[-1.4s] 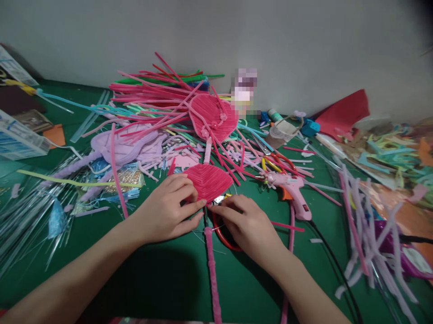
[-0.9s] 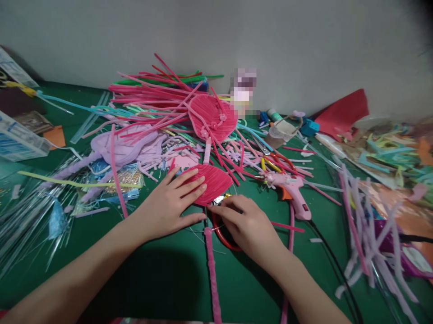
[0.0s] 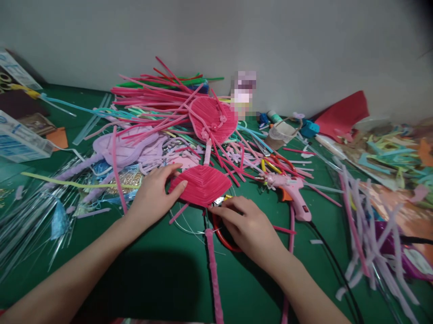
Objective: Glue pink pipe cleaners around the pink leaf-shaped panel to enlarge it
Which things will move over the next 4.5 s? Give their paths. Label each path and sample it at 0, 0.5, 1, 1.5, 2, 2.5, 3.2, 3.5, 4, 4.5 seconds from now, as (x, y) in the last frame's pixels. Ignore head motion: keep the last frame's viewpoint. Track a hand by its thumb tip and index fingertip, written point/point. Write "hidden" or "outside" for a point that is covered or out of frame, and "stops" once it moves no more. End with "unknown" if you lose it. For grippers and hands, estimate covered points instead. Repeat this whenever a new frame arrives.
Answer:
pink leaf-shaped panel on wire frame with handle: (202, 185) (201, 180) (204, 176) (210, 170) (216, 177) (216, 176) (213, 170) (214, 171) (216, 174) (213, 170)
bent pink pipe cleaner: (277, 229) (281, 232) (281, 232) (286, 237) (283, 230) (288, 220) (215, 203) (216, 203) (237, 201) (239, 195)
left hand: (186, 181)/(183, 166) (192, 180)/(191, 165) (208, 197)/(201, 181) (217, 210)/(207, 177) (213, 201)/(205, 189) (212, 201)/(207, 195) (207, 196)/(199, 194) (209, 196)/(199, 195) (212, 199)/(202, 198) (206, 194)/(199, 193)
right hand: (223, 212)/(210, 209) (224, 213)/(211, 207) (225, 211)/(211, 204) (228, 211)/(214, 201) (224, 212)/(210, 206) (230, 208)/(222, 206) (227, 210)/(224, 207) (224, 209)/(223, 206) (231, 204)/(229, 203) (241, 197)/(244, 194)

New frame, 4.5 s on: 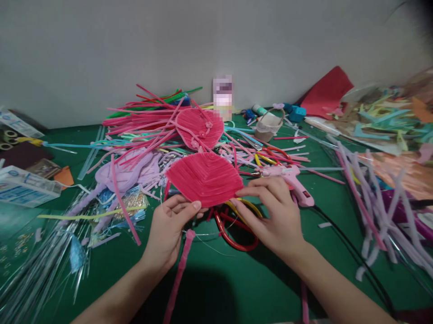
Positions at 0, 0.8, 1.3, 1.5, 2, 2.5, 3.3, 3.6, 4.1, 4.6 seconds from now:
pink leaf-shaped panel on wire frame with handle: (205, 178) (200, 175) (195, 172) (196, 173) (199, 173) (203, 174) (205, 178) (202, 178) (203, 182) (206, 186)
left hand: (203, 202)/(196, 203) (197, 200)/(192, 197) (196, 204)/(189, 194) (197, 203)/(191, 195) (199, 200)/(193, 196) (202, 202)/(199, 196) (198, 198)/(196, 195) (167, 180)/(175, 179) (185, 192)/(184, 181) (197, 199)/(194, 182)
right hand: (236, 198)/(237, 195) (241, 193)/(239, 181) (240, 190)/(236, 192) (239, 190)/(235, 195) (242, 187)/(233, 192) (235, 191)/(231, 200) (233, 191)/(230, 198) (233, 192)/(231, 197) (228, 197)/(227, 203) (225, 201)/(230, 206)

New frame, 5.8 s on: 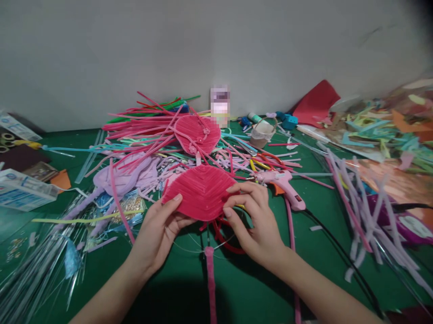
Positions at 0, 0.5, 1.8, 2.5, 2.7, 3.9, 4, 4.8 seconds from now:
pink leaf-shaped panel on wire frame with handle: (201, 192) (201, 192) (198, 192) (200, 194) (198, 193) (203, 200) (201, 202) (156, 177)
bent pink pipe cleaner: hidden hidden (217, 218) (214, 226) (213, 224) (202, 239) (199, 240) (188, 165)
left hand: (185, 195)/(192, 192) (186, 196)/(192, 192) (162, 187)/(178, 182) (170, 188)/(179, 181) (167, 188)/(181, 183) (173, 192)/(180, 215) (176, 192)/(176, 214) (180, 204)/(171, 179)
right hand: (229, 209)/(226, 209) (216, 218)/(214, 219) (238, 190)/(238, 201) (235, 191)/(236, 202) (236, 191)/(234, 201) (233, 190)/(214, 204) (232, 189)/(212, 204) (232, 199)/(218, 196)

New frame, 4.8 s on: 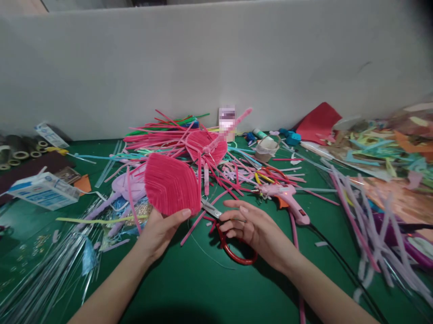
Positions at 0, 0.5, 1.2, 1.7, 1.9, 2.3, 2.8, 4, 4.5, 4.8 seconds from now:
pink leaf-shaped panel on wire frame with handle: (173, 184) (193, 196) (189, 191) (179, 188) (177, 188) (177, 188) (178, 189) (166, 189) stops
pink hot glue gun: (284, 196) (284, 196) (284, 196) (284, 196) (284, 196) (284, 196) (284, 196) (254, 191) (242, 196) (242, 196)
bent pink pipe cleaner: (200, 176) (222, 198) (221, 231) (213, 237) (213, 236) (214, 233) (224, 203) (227, 203) (231, 202) (233, 202)
left hand: (192, 210)/(184, 187) (214, 223)/(211, 209) (211, 216)/(206, 207) (203, 209)/(197, 198) (202, 207)/(195, 192) (199, 208)/(193, 192) (200, 208)/(193, 194) (190, 206)/(184, 201) (191, 207)/(186, 206) (194, 207)/(188, 208)
right hand: (239, 208)/(226, 205) (228, 218)/(222, 201) (222, 237)/(217, 227) (216, 248)/(212, 249) (217, 248)/(213, 252) (225, 246)/(213, 250) (226, 240)/(216, 238) (247, 202)/(261, 200) (241, 209)/(248, 207) (240, 209)/(247, 207)

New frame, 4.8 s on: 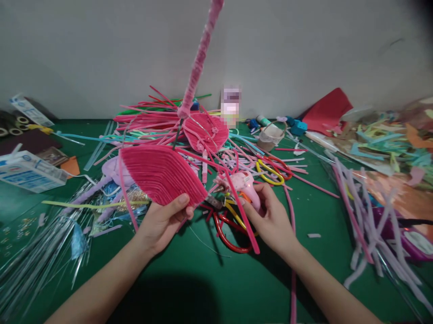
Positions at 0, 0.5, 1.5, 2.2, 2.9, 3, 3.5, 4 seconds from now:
pink leaf-shaped panel on wire frame with handle: (162, 176) (165, 176) (163, 176) (167, 176) (147, 174) (146, 173) (159, 178) (177, 181)
pink hot glue gun: (242, 184) (242, 185) (241, 186) (249, 177) (278, 173) (283, 169) (278, 184) (283, 186)
bent pink pipe cleaner: (233, 191) (235, 192) (233, 191) (235, 194) (215, 202) (213, 202) (225, 205) (238, 211)
left hand: (190, 195)/(184, 196) (193, 195)/(186, 194) (192, 195)/(186, 196) (195, 198)/(188, 197) (170, 200)/(170, 196) (168, 202)/(173, 195) (176, 203)/(175, 204) (196, 203)/(186, 212)
right hand: (239, 198)/(246, 197) (239, 199)/(246, 197) (239, 199)/(246, 198) (245, 191)/(255, 185) (284, 187)/(288, 176) (289, 185)/(294, 173) (284, 196)/(285, 190) (246, 209)/(237, 202)

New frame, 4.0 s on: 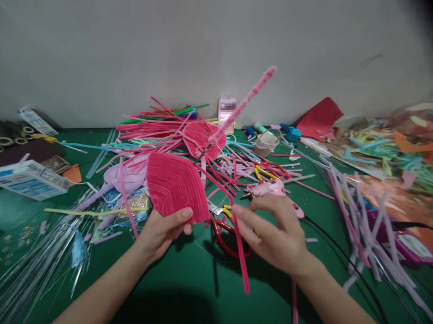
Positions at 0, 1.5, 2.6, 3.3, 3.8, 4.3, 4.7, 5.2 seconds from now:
pink leaf-shaped panel on wire frame with handle: (177, 187) (182, 186) (184, 187) (185, 187) (186, 187) (186, 187) (187, 187) (183, 185)
bent pink pipe cleaner: (235, 216) (222, 234) (223, 232) (222, 232) (221, 232) (222, 231) (222, 231) (215, 237)
left hand: (194, 209)/(185, 218) (202, 206)/(194, 217) (204, 209)/(200, 225) (202, 208)/(207, 231) (203, 207)/(206, 228) (203, 205)/(206, 220) (205, 210)/(207, 225) (201, 201)/(199, 212)
right hand: (242, 214)/(233, 207) (220, 247)/(212, 238) (224, 246)/(217, 236) (222, 246)/(215, 237) (223, 246)/(214, 237) (226, 245)/(215, 233) (227, 244)/(215, 232) (236, 238)/(233, 221)

